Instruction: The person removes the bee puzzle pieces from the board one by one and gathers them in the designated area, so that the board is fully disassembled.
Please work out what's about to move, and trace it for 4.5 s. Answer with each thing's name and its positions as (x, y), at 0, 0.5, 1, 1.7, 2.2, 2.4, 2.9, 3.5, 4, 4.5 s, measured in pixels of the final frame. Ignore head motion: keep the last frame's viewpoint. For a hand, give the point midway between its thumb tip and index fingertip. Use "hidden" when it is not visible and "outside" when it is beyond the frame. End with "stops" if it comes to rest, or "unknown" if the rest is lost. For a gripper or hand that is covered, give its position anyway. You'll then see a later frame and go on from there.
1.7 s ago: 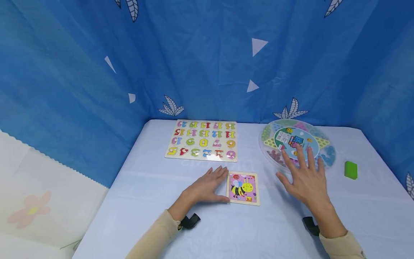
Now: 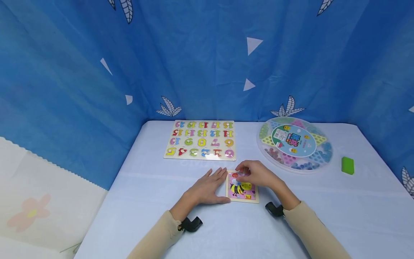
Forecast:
pink jigsaw piece with red flower: (235, 176) (236, 175) (236, 176) (236, 175) (235, 175) (235, 175) (235, 176) (234, 176) (243, 175) (256, 175)
right hand: (236, 178) (233, 180) (233, 180) (233, 179) (233, 179) (233, 179) (233, 179) (233, 179) (242, 178) (257, 177)

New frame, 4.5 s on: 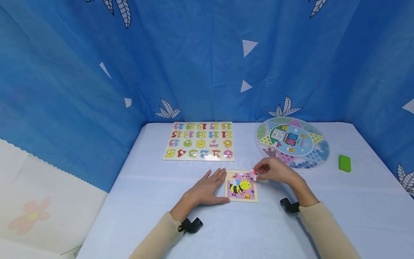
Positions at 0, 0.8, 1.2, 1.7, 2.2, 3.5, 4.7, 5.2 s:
pink jigsaw piece with red flower: (254, 174) (264, 176) (265, 176) (265, 176) (265, 176) hidden hidden hidden
right hand: (256, 176) (266, 178) (266, 179) (266, 179) (266, 178) (246, 176) (240, 179) (240, 179)

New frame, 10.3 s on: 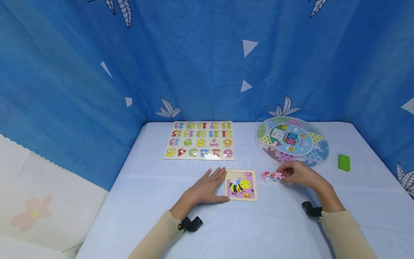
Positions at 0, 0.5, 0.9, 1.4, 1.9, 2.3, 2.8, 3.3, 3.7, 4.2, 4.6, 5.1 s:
right hand: (279, 179) (281, 180) (281, 180) (280, 179) (273, 177) (263, 178) (255, 179) (250, 180) stops

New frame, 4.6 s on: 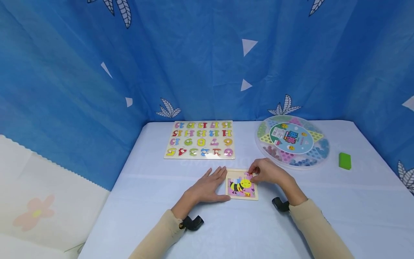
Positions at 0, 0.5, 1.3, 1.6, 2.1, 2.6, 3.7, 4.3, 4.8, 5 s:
pink jigsaw piece with yellow tab: (248, 176) (248, 176) (249, 176) (248, 176) (248, 175) (250, 175) (275, 175) (291, 177) (295, 178) (295, 177)
right hand: (250, 180) (249, 179) (249, 179) (249, 179) (249, 178) (252, 177) (277, 177) (293, 181) (297, 181) (297, 180)

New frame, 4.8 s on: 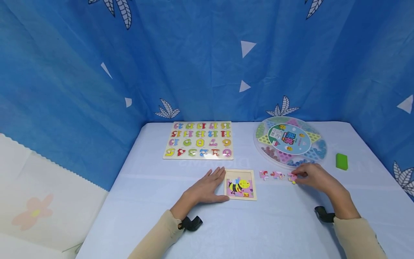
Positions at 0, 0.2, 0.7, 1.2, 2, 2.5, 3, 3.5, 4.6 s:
right hand: (295, 181) (295, 181) (295, 180) (295, 180) (285, 180) (274, 178) (253, 177) (239, 181) (232, 187)

